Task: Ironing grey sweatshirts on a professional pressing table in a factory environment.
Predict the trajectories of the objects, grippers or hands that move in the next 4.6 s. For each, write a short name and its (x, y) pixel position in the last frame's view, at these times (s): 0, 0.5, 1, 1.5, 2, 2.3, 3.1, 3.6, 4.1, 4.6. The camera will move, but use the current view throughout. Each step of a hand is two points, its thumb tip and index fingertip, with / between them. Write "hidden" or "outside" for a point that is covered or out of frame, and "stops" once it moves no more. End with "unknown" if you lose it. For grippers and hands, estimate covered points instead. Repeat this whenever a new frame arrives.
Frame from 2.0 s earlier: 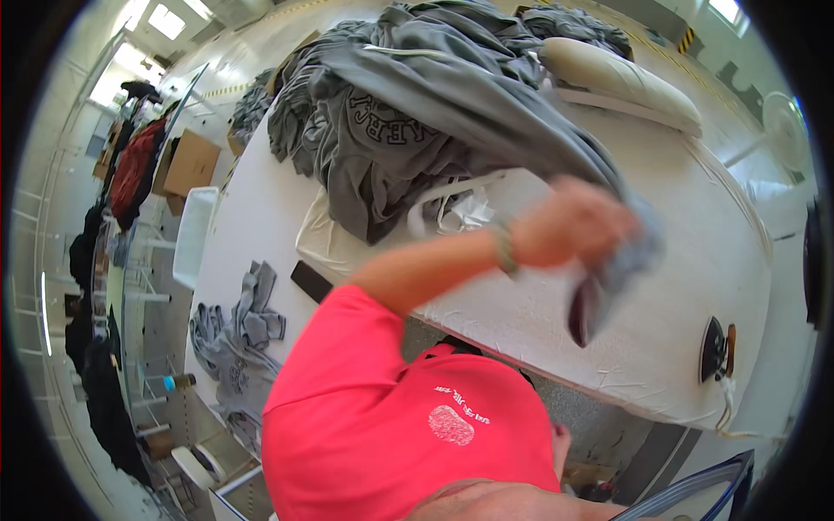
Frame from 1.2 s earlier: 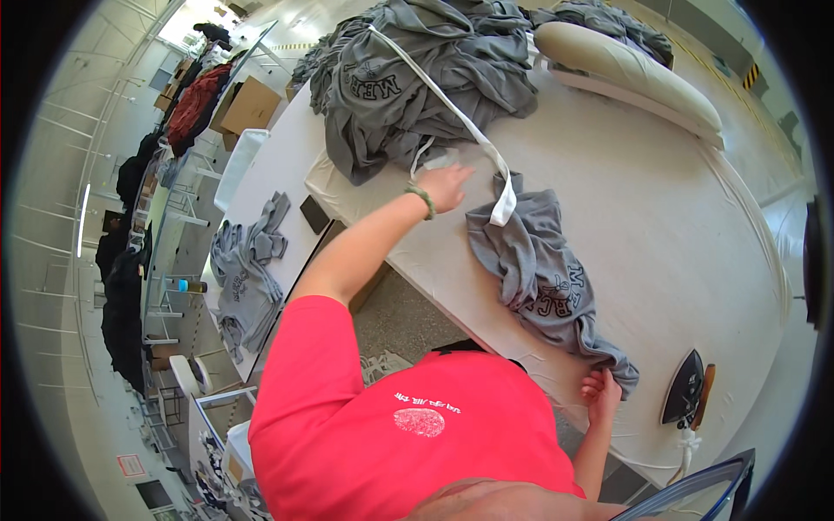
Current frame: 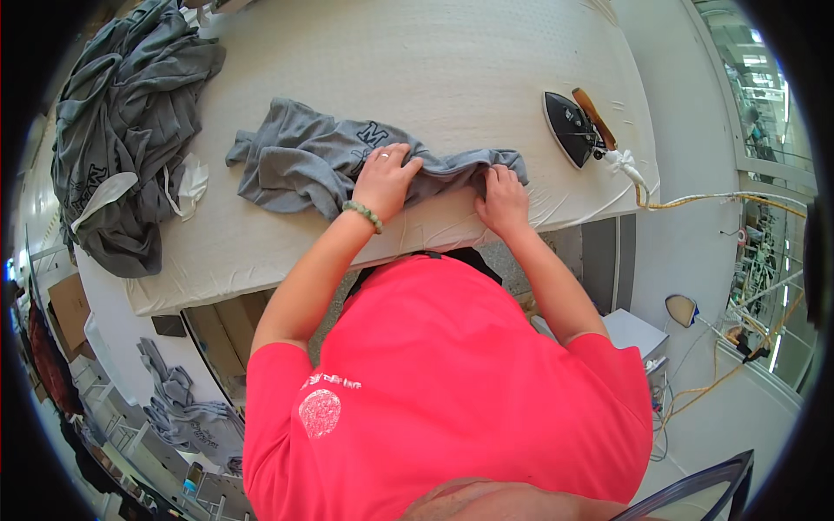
grey hooded sweatshirt: (352, 159) (514, 130) (549, 167) (598, 183) (302, 39) (347, 107) (393, 160) (388, 164) stops
left hand: (405, 175)/(417, 158) (420, 113)/(420, 96) (452, 189)/(455, 174) (469, 195)/(478, 185) (234, 47)/(238, 25) (342, 148)/(343, 137) (429, 211)/(438, 192) (454, 219)/(456, 182) (468, 205)/(470, 171) (483, 162)/(487, 132)
right hand: (480, 185)/(487, 173) (638, 123)/(638, 121) (651, 120)/(648, 117) (697, 140)/(706, 136) outside (504, 53)/(503, 52) (508, 145)/(497, 135) (471, 174)/(469, 141) (496, 132)/(508, 123) (503, 141)/(511, 137)

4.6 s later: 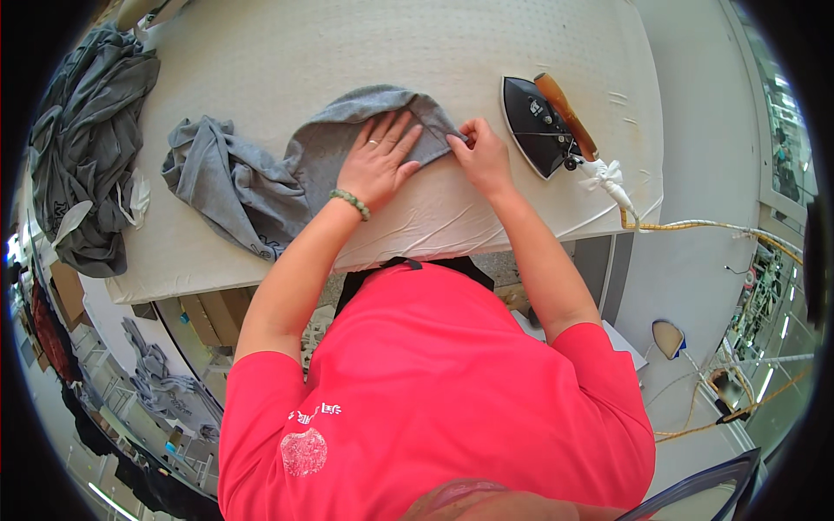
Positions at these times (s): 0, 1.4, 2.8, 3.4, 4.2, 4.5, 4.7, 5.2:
grey hooded sweatshirt: (297, 176) (297, 181) (275, 170) (319, 147) (352, 222) (218, 128) (165, 145) (236, 146)
black steam iron with wooden handle: (543, 124) (353, 221) (520, 169) (559, 122) stops
left hand: (416, 166)/(422, 129) (276, 154)/(271, 136) (349, 191)/(348, 167) (364, 57)/(379, 63) (200, 301)/(206, 281) (52, 271)/(49, 236) (75, 282)/(69, 251) (175, 206)/(187, 199)
right hand: (448, 138)/(462, 132) (373, 242)/(373, 224) (531, 163)/(546, 163) (545, 114)/(567, 88) (494, 154)/(491, 132) (534, 45)/(537, 18) (566, 65)/(568, 28) (467, 144)/(471, 129)

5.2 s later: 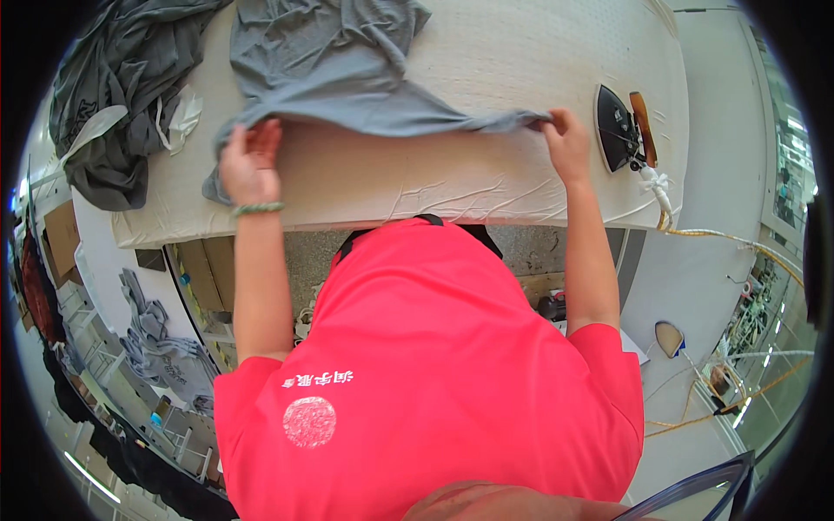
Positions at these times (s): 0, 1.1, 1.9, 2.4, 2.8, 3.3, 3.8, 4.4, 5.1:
grey hooded sweatshirt: (339, 72) (351, 77) (383, 110) (383, 96) (375, 96) (383, 105) (390, 102) (385, 104) (380, 103)
left hand: (232, 129)/(247, 124) (250, 104)/(253, 111) (342, 183)/(336, 192) (443, 145)/(452, 118) (455, 144)/(461, 114) (508, 158)/(519, 133) (543, 169)/(550, 155) (548, 169)/(554, 157) (549, 165)/(561, 148)
right hand: (548, 125)/(552, 114) (591, 119)/(585, 100) (557, 172)/(547, 161) (562, 162)/(558, 152) (485, 160)/(487, 128) (551, 178)/(562, 153) (561, 155)/(566, 144) (561, 155)/(565, 136) (560, 163)/(566, 140)

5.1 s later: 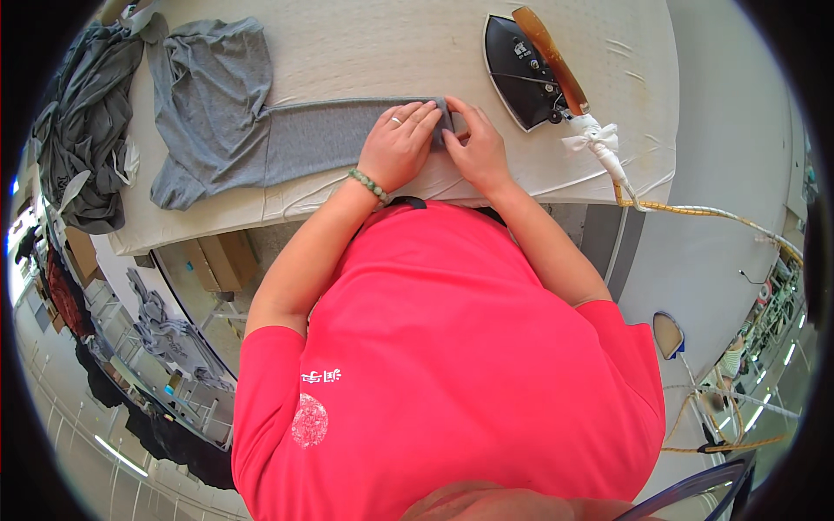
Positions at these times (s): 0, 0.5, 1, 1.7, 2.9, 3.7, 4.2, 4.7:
grey hooded sweatshirt: (241, 120) (241, 124) (241, 124) (241, 124) (241, 124) (219, 149) (334, 155) (128, 11)
black steam iron with wooden handle: (529, 70) (525, 69) (518, 109) (494, 133) (348, 104) (549, 63) (556, 62) (556, 62)
left hand: (429, 135)/(438, 112) (449, 143)/(446, 104) (441, 132)/(442, 102) (432, 137)/(436, 102) (220, 203)/(224, 200) (175, 273)/(162, 244) (239, 218)/(239, 206) unknown
right hand: (447, 130)/(449, 100) (537, 57)/(550, 35) (519, 103)/(529, 94) (501, 143)/(505, 115) (333, 111)/(348, 91) (515, 3)/outside (413, 77)/(424, 52) outside

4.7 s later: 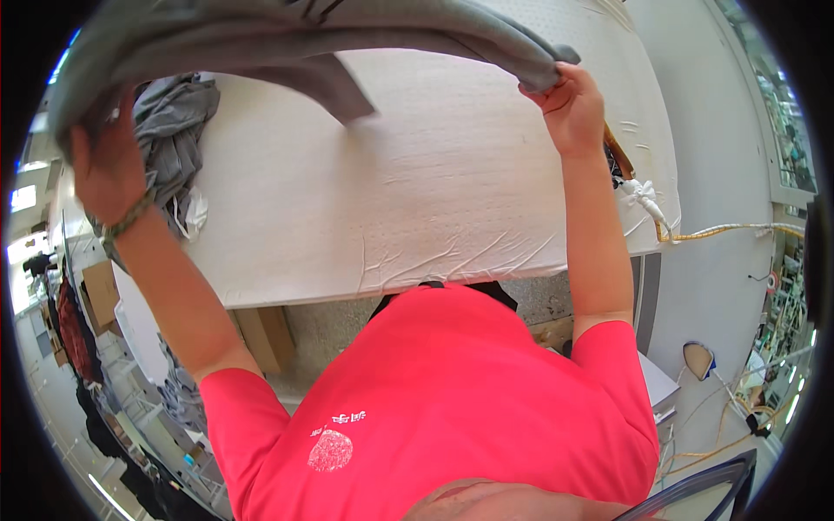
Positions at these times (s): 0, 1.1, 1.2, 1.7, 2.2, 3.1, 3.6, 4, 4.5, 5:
grey hooded sweatshirt: (313, 33) (325, 164) (323, 165) (321, 168) (340, 200) (333, 195) stops
black steam iron with wooden handle: (615, 159) (615, 159) (615, 159) (615, 159) (615, 159) (615, 159) (615, 159) (615, 159) (615, 159) (588, 152)
left hand: (72, 131)/(86, 90) (258, 250)/(265, 244) (282, 235)/(292, 234) (278, 200)/(282, 208) (308, 244)/(308, 247) (414, 227)/(417, 202) (427, 213)/(430, 186) (474, 221)/(482, 192) (491, 219)/(501, 194) (529, 219)/(527, 186)
right hand: (562, 59)/(545, 51) (527, 202)/(529, 206) (522, 198)/(524, 198) (501, 199)/(502, 194) (545, 210)/(548, 192) (529, 216)/(527, 197) (465, 226)/(464, 197) (515, 226)/(519, 200) (524, 202)/(517, 191) (596, 134)/(601, 117)

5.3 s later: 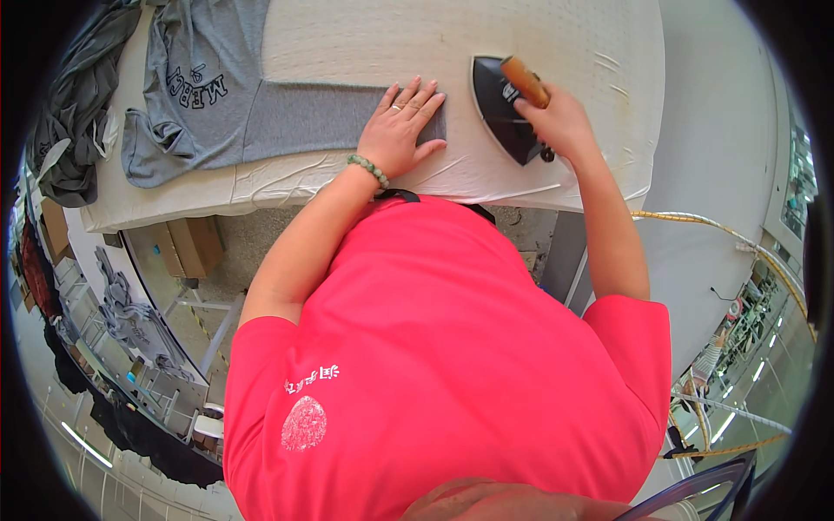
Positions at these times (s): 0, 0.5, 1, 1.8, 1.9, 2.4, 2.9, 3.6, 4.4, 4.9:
grey hooded sweatshirt: (224, 102) (224, 102) (224, 102) (224, 102) (224, 102) (220, 99) (184, 97) (325, 102) (315, 91) (325, 136)
black steam iron with wooden handle: (511, 106) (483, 131) (415, 95) (286, 127) (282, 149) (529, 81) (520, 74) stops
left hand: (442, 141)/(443, 93) (435, 142)/(442, 93) (309, 112)/(290, 84) (169, 182)/(174, 180) (160, 175)/(167, 175) (137, 161)/(146, 155) (75, 215)/(81, 204) (254, 96)/(239, 81) (229, 115)/(217, 111) (272, 231)/(275, 236)
right hand: (532, 94)/(545, 77) (500, 140)/(496, 110) (413, 91)/(429, 76) (293, 133)/(300, 106) (295, 164)/(296, 138) (539, 77)/(553, 71) (455, 105)/(447, 96) (533, 191)/(539, 185) (423, 105)/(427, 109) (461, 113)/(463, 107)

